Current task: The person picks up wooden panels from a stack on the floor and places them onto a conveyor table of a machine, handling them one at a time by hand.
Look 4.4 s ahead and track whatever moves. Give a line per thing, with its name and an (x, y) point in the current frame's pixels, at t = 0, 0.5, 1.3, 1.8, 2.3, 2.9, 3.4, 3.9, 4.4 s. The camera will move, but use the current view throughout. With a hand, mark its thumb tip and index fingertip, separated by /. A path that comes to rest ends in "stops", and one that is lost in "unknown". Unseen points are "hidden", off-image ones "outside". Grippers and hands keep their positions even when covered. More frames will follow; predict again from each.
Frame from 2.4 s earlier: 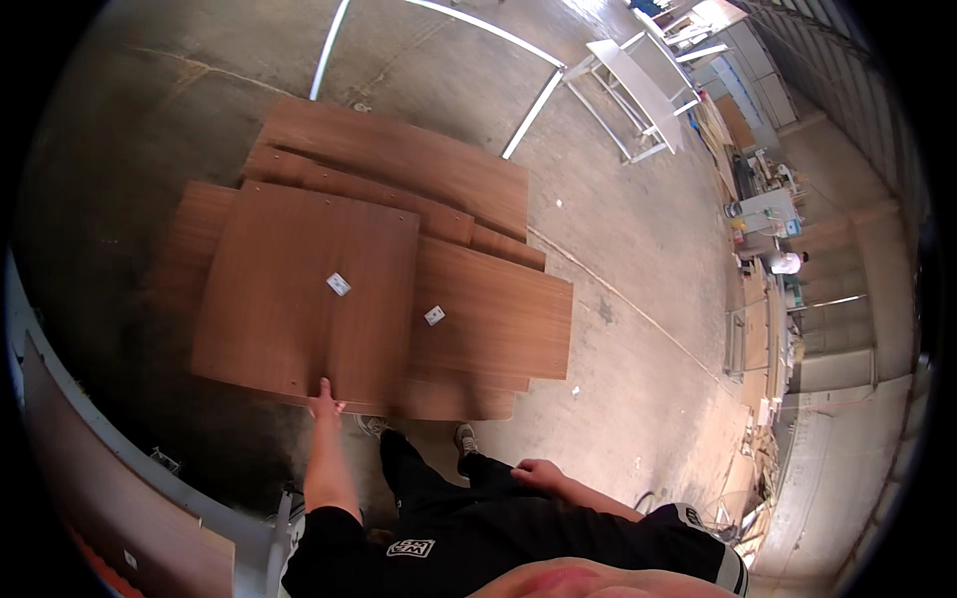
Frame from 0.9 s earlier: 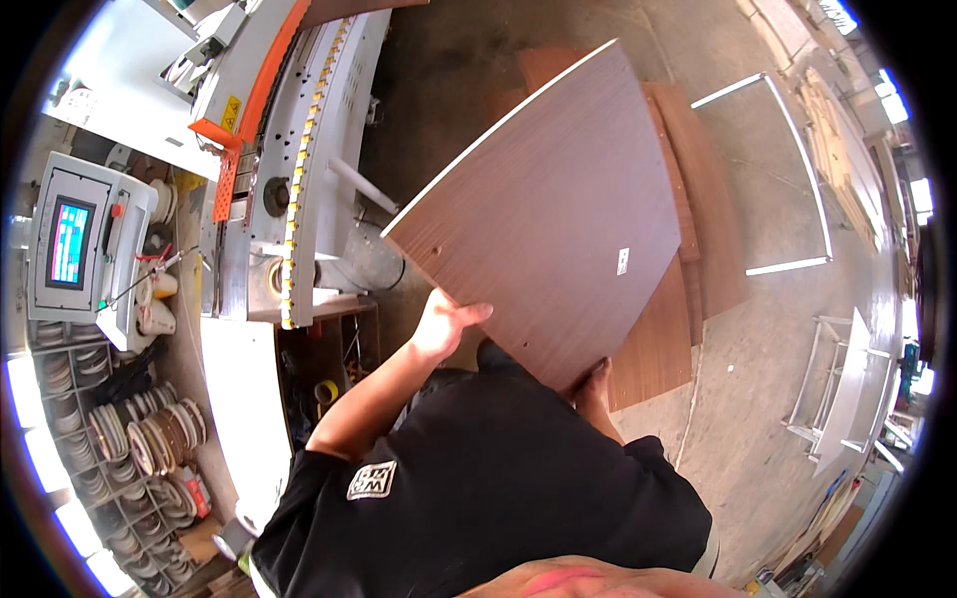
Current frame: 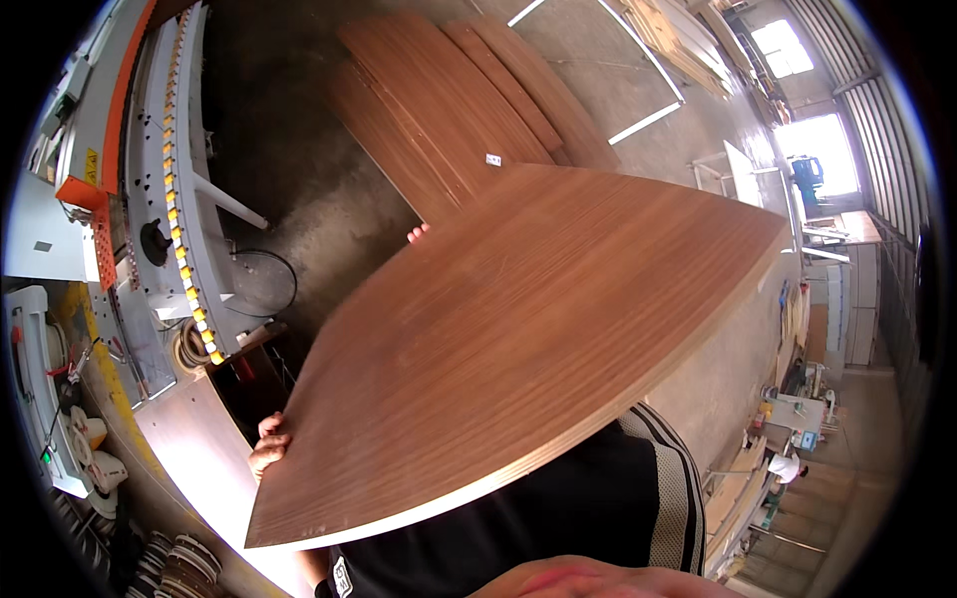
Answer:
square brown wooden panel: (486, 336) (501, 354) (309, 223) (275, 292) (244, 270) (235, 271) (216, 208) outside outside
left hand: (290, 463)/(295, 438) (296, 465)/(302, 441) (313, 423)/(304, 395) (302, 434)/(301, 424) (245, 410)/(249, 410) (329, 415)/(335, 412) (334, 436)/(338, 432) (315, 403)/(318, 402) (373, 322)/(373, 322)
right hand: (461, 260)/(438, 266) (461, 275)/(439, 278) (489, 156)/(471, 160) (402, 208)/(402, 217) (379, 291)/(380, 275) (337, 286)/(348, 273) (309, 213)/(316, 211) (460, 316)/(462, 319) (529, 324)/(524, 330)

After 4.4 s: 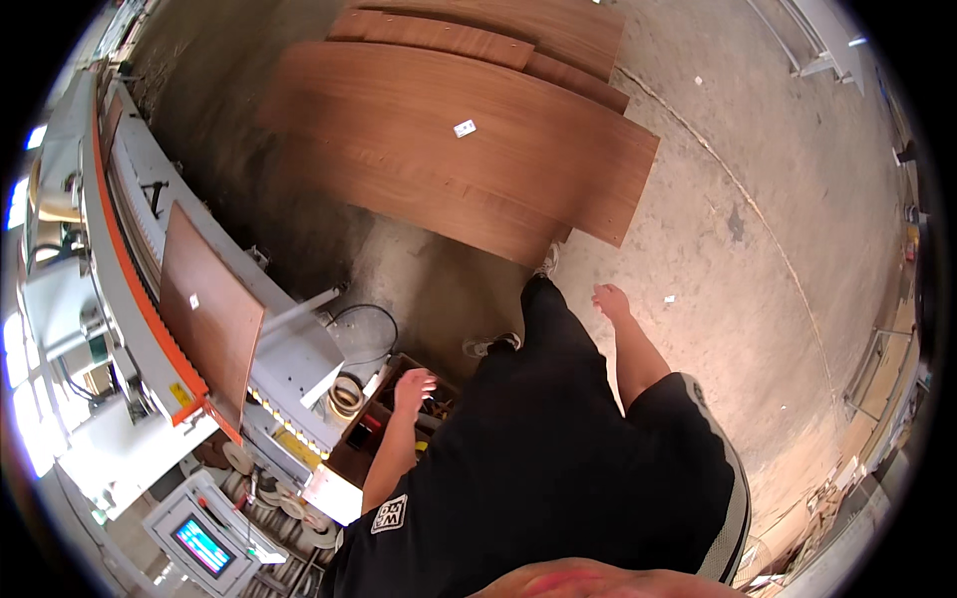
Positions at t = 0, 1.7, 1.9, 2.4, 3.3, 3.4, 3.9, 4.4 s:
long brown wooden panel: (446, 142) (532, 190) (532, 201) (453, 176) (412, 444) (422, 445) (432, 467) (416, 459)
left hand: (426, 376)/(429, 373) (363, 203)/(383, 204) (361, 192)/(392, 181) (330, 254)/(367, 202) (474, 517)/(442, 472) (487, 521)/(454, 485) (511, 517)/(493, 497) (501, 513)/(504, 496)
right hand: (597, 284)/(597, 289) (771, 401)/(745, 402) (782, 450)/(764, 436) (827, 305)/(852, 303) (443, 247)/(460, 177) (369, 330)/(369, 255) (297, 491)/(287, 475) (318, 483)/(311, 469)

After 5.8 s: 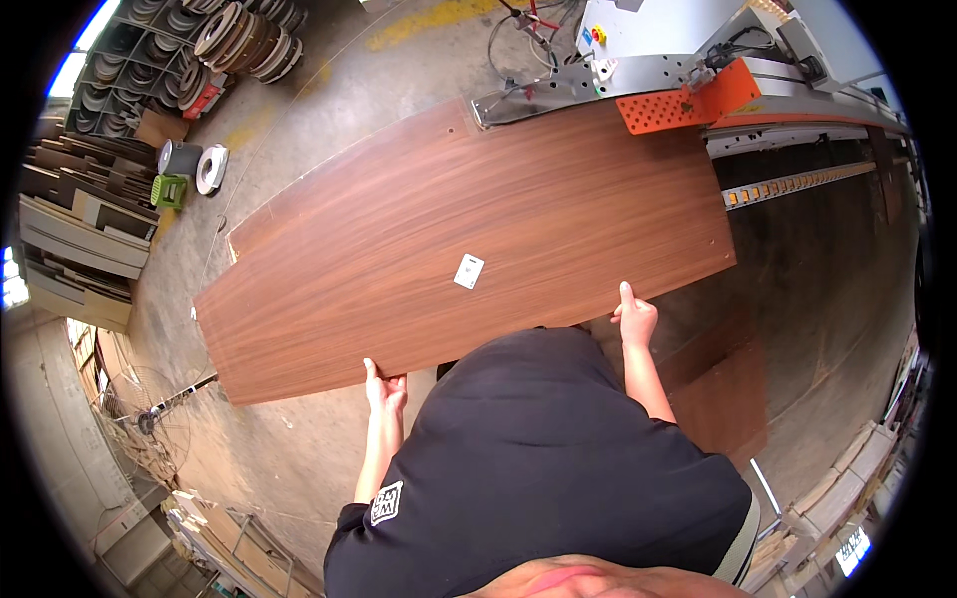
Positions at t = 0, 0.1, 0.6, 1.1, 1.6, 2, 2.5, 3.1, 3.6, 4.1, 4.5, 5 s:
long brown wooden panel: (478, 239) (487, 239) (502, 235) (499, 229) (479, 250) (499, 253) (532, 236) (587, 235) (715, 243) (851, 244) stops
square brown wooden panel: (718, 396) (718, 396) (718, 396) (718, 396) (718, 396) (718, 396) (718, 396) (718, 396) (718, 396) (718, 396) (718, 396) (681, 437)
left hand: (365, 359)/(381, 354) (375, 356)/(392, 351) (451, 351)/(467, 359) (420, 350)/(428, 356) (353, 319)/(354, 315) (353, 303)/(347, 283) (409, 280)/(404, 256) (480, 250)/(477, 228) (577, 301)/(584, 289) (624, 380)/(620, 376) (659, 363)/(655, 364) (689, 372)/(675, 362)
right hand: (625, 284)/(619, 312) (638, 279)/(632, 308) (699, 260)/(685, 274) (662, 272)/(651, 296) (573, 306)/(564, 326) (512, 337)/(509, 353) (545, 405)/(538, 414) (556, 424)/(546, 430) (525, 474)/(516, 473) (493, 458)/(486, 453) (465, 463)/(453, 456) (473, 444)/(456, 435)

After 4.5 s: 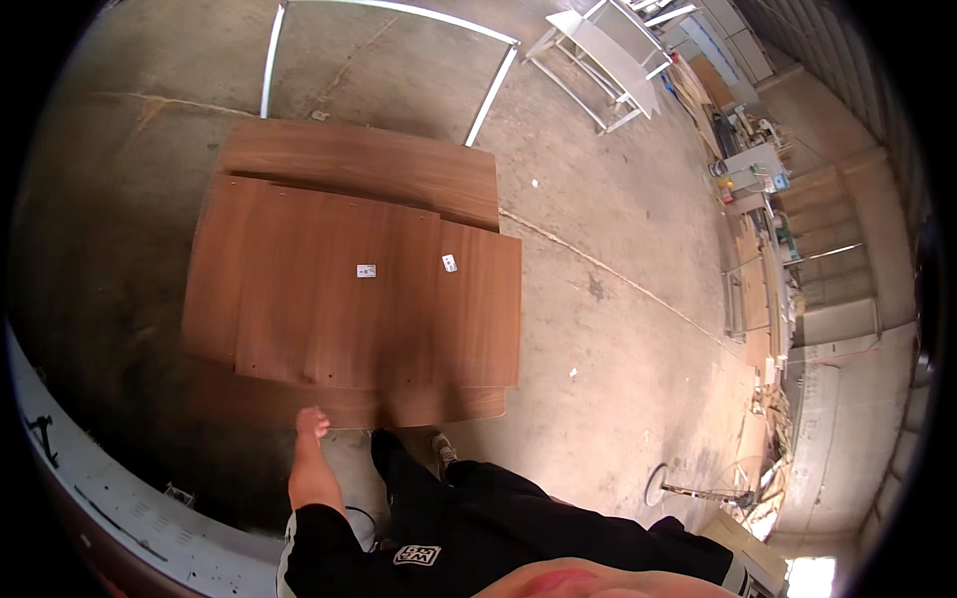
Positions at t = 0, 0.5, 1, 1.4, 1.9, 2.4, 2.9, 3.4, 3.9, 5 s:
square brown wooden panel: (338, 287) (330, 285) (375, 337) (412, 408) (422, 481) outside outside outside outside (190, 567)
left hand: (317, 408)/(322, 409) (282, 366)/(293, 379) (351, 429)/(359, 429) (415, 499)/(411, 495) (458, 547)/(452, 541) outside outside outside outside outside/(483, 597)
right hand: (574, 493)/(577, 496) (557, 511)/(560, 514) (507, 400)/(512, 394) (511, 358)/(514, 359) (509, 372)/(509, 372) (473, 467)/(473, 464) (477, 554)/(476, 537) (493, 569)/(483, 549) (489, 569)/(480, 548) (450, 555)/(447, 546)

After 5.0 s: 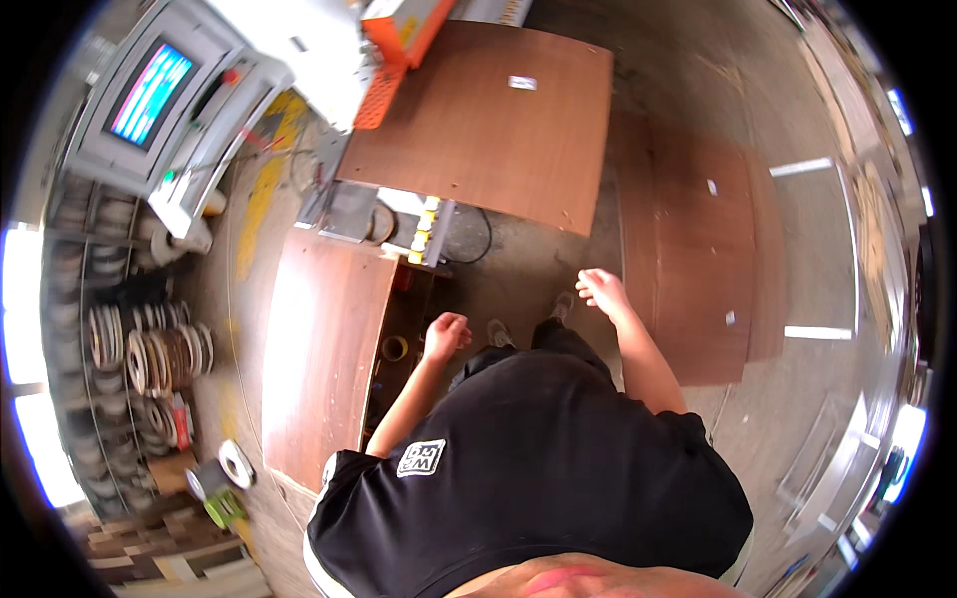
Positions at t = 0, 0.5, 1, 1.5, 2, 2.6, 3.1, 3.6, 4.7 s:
square brown wooden panel: (695, 317) (695, 317) (695, 317) (686, 306) (695, 309) (698, 331) (635, 278) (501, 243) (482, 236)
left hand: (461, 319)/(464, 322) (482, 332)/(481, 328) (592, 295)/(586, 298) (579, 336)/(572, 340) (627, 314)/(623, 316) (679, 293)/(672, 292) (566, 326)/(570, 314) (435, 351)/(445, 340) (325, 312)/(326, 304)
right hand: (581, 274)/(579, 278) (611, 407)/(604, 411) (629, 393)/(619, 399) (652, 379)/(641, 392) (658, 384)/(641, 382) (677, 427)/(662, 426) (678, 391)/(662, 396) (625, 318)/(615, 328) (594, 308)/(596, 313)

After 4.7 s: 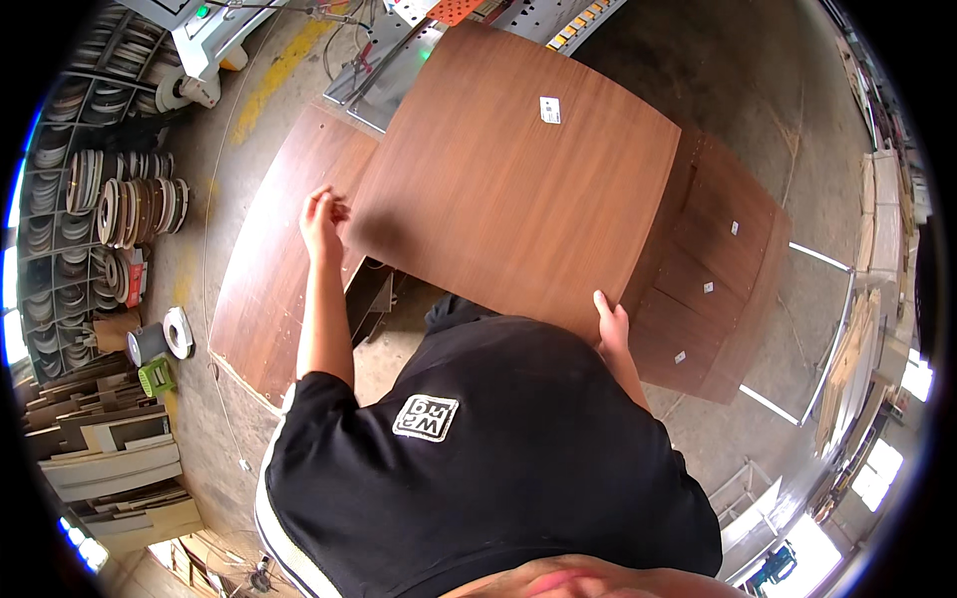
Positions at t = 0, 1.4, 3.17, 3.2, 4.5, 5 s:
square brown wooden panel: (511, 176) (537, 92) outside outside outside hidden
square brown wooden panel: (721, 220) (721, 220) (711, 205) (711, 206) (690, 236) (675, 247)
left hand: (326, 196)/(331, 188) (435, 305)/(437, 307) (685, 170)/(675, 174) (686, 170)/(673, 173) (658, 223)/(646, 227) (648, 243)/(643, 246)
right hand: (599, 293)/(596, 299) (606, 195)/(599, 203) (548, 378)/(535, 381) (547, 386)/(533, 388) (682, 315)/(669, 328) (677, 324)/(665, 345)

